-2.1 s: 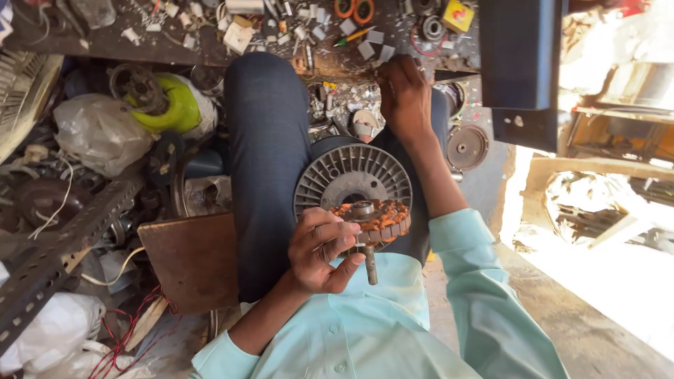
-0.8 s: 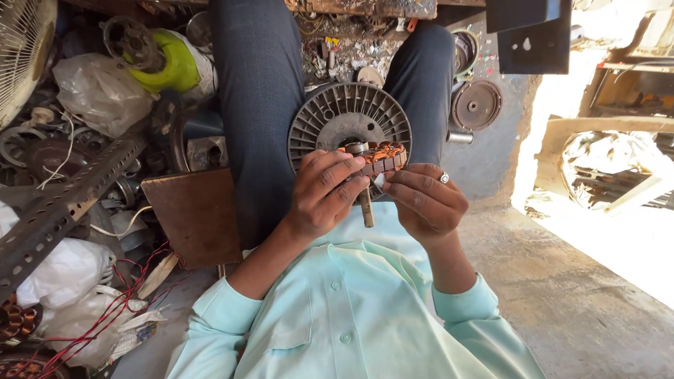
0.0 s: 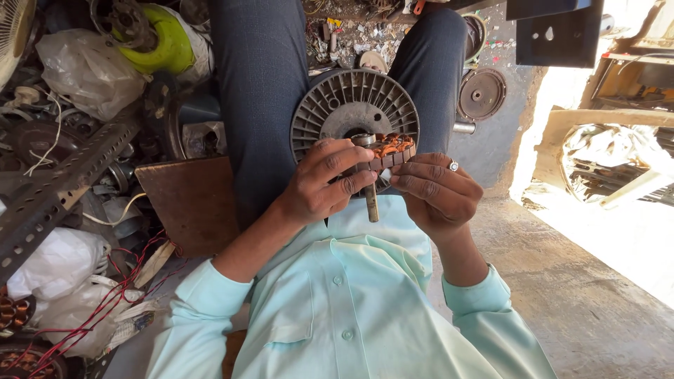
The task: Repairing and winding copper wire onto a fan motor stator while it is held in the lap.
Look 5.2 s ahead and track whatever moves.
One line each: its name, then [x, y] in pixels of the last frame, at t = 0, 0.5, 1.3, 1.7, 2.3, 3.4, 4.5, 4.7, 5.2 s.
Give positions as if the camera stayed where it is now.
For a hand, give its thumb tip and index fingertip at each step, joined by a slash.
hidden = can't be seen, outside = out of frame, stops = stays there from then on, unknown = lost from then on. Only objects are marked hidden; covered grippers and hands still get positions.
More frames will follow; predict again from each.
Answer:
copper-wound fan stator with shaft: [366, 154] [367, 153] [359, 156] [353, 140] [351, 134] [352, 113] [368, 134] [368, 134] [368, 153]
small white insulation piece: [386, 174] [383, 168] [374, 178] [372, 176] [369, 158] hidden hidden hidden hidden
left hand: [367, 177]/[376, 176] [371, 178]/[381, 173] [370, 183]/[339, 124] [369, 175]/[345, 133] [370, 170]/[352, 143] [355, 145]/[348, 118] [397, 216]/[382, 202] [392, 221]/[377, 202] [367, 183]/[370, 179]
right hand: [395, 176]/[395, 177] [390, 173]/[388, 172] [381, 179]/[395, 166] [378, 179]/[400, 176] [374, 169]/[406, 178] outside [386, 214]/[415, 221] [385, 206]/[422, 226] [394, 177]/[400, 181]

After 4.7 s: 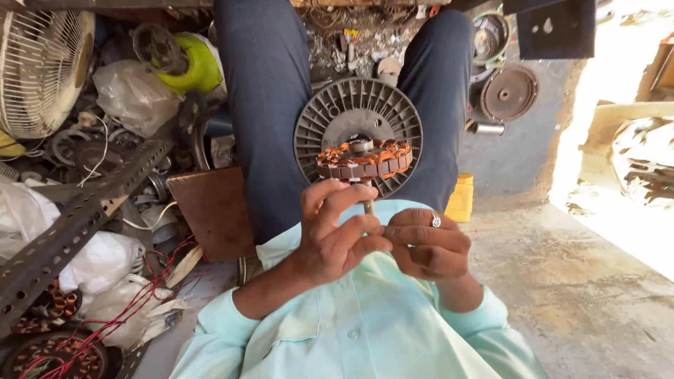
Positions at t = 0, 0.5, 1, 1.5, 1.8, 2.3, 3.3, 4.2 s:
copper-wound fan stator with shaft: [364, 160] [365, 176] [365, 171] [371, 168] [372, 166] [370, 173] [375, 166] [384, 174]
small white insulation piece: hidden [391, 201] [387, 198] [389, 192] [390, 189] [387, 193] [392, 186] hidden
left hand: [391, 247]/[377, 225] [367, 204]/[370, 201] [373, 206]/[376, 201] [379, 200]/[387, 195] [382, 198]/[391, 192] [372, 196]/[374, 175] [392, 193]/[348, 147] [382, 199]/[367, 163]
right hand: [385, 230]/[424, 252] [395, 199]/[401, 203] [390, 199]/[395, 199] [393, 192]/[396, 194] [393, 188]/[396, 190] [390, 196]/[388, 196] [395, 198]/[418, 197] [398, 202]/[425, 189]

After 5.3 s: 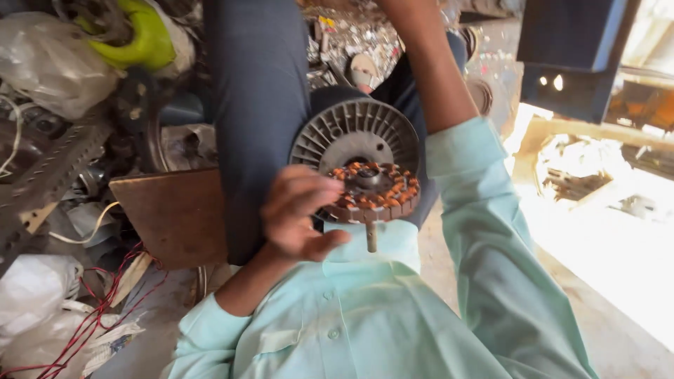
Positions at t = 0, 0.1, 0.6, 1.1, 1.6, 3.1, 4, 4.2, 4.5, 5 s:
copper-wound fan stator with shaft: [369, 192] [372, 201] [372, 201] [378, 212] [377, 213] [375, 210] [377, 226] [374, 230] [379, 233] [388, 229]
small white insulation piece: hidden hidden hidden [421, 239] [423, 250] [414, 244] [401, 249] [400, 256] [401, 268] [404, 267]
left hand: [349, 239]/[333, 190] [319, 254]/[302, 209] [418, 308]/[402, 296] [403, 244]/[400, 243] [396, 249]/[402, 248] [390, 241]/[399, 243] [392, 255]/[404, 213] [387, 259]/[404, 225] [390, 270]/[398, 239] [401, 270]/[393, 255]

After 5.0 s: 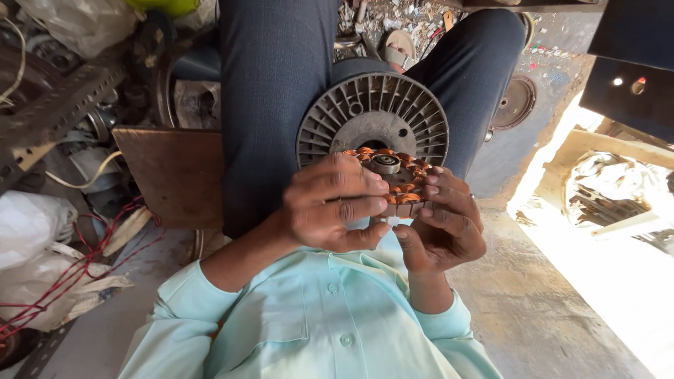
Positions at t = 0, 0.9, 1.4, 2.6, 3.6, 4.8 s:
copper-wound fan stator with shaft: [383, 182] [385, 176] [387, 175] [373, 175] [393, 164] [382, 151]
left hand: [389, 223]/[384, 204] [392, 224]/[386, 213] [398, 219]/[391, 210] outside [381, 187]/[369, 173] [371, 195]/[362, 177]
right hand: [395, 233]/[421, 215] [397, 227]/[419, 226] [401, 219]/[423, 224] [384, 202]/[409, 169] [384, 189]/[407, 173] outside

